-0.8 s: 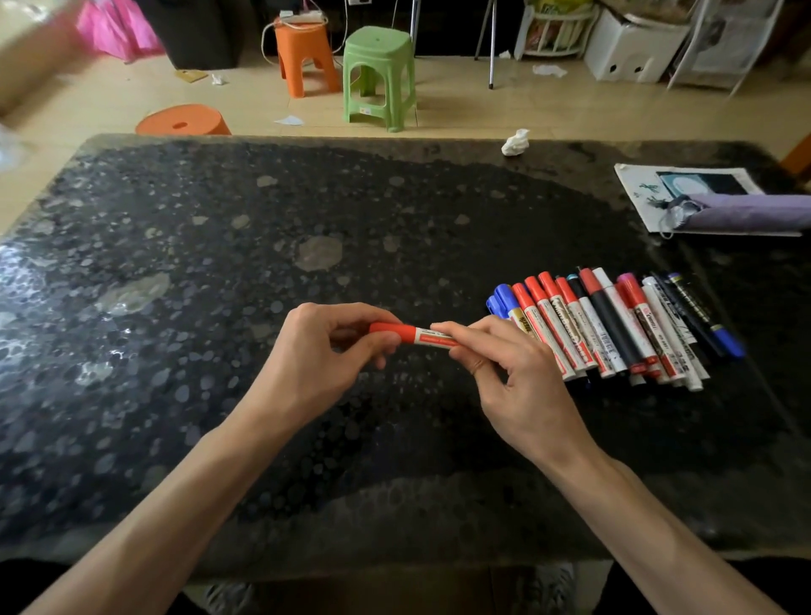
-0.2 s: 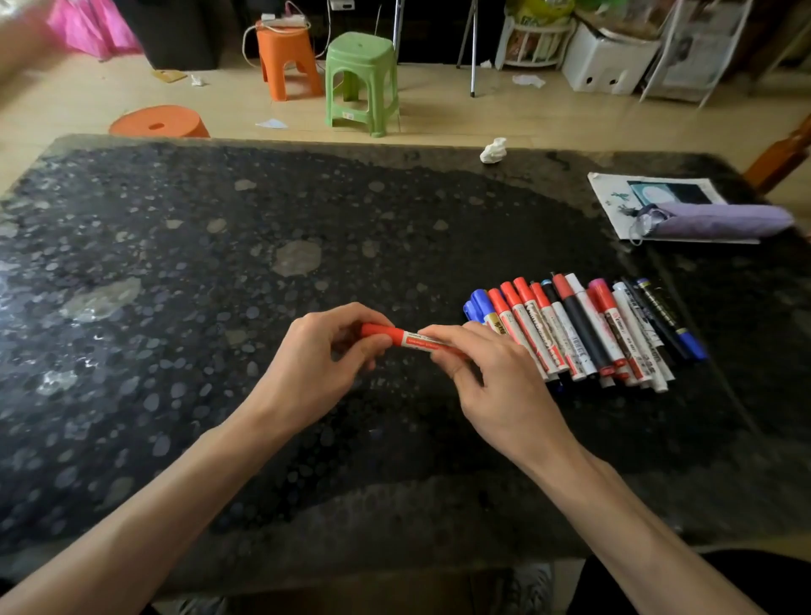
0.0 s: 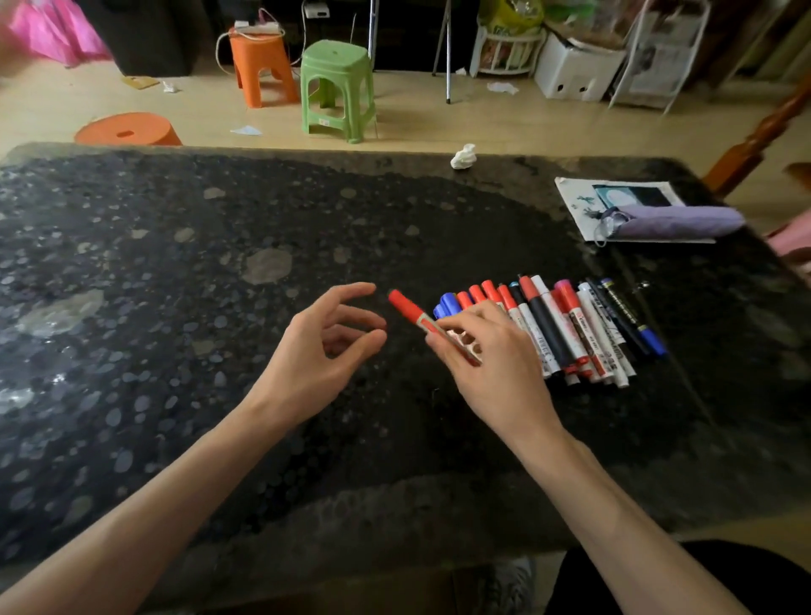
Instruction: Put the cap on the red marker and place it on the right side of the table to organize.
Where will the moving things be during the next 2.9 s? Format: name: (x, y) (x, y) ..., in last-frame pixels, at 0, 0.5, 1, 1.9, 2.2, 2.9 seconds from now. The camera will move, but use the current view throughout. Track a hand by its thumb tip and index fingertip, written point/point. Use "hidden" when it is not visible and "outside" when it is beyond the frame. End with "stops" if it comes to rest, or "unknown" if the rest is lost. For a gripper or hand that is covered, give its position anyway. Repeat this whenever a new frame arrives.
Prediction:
red-capped white marker: (432, 326) (494, 330) hidden hidden hidden hidden
bunch of assorted markers: (553, 331) (553, 331) (540, 326) (389, 315) (338, 317) (342, 317)
left hand: (379, 338)/(377, 293) (420, 353)/(416, 327) (562, 345)/(509, 283) (400, 328)/(360, 277) (339, 330)/(305, 277) (325, 316)/(304, 261)
right hand: (432, 336)/(434, 324) (530, 297)/(540, 297) (584, 290)/(596, 287) (413, 280)/(455, 259) (369, 280)/(406, 253) (400, 277)/(437, 253)

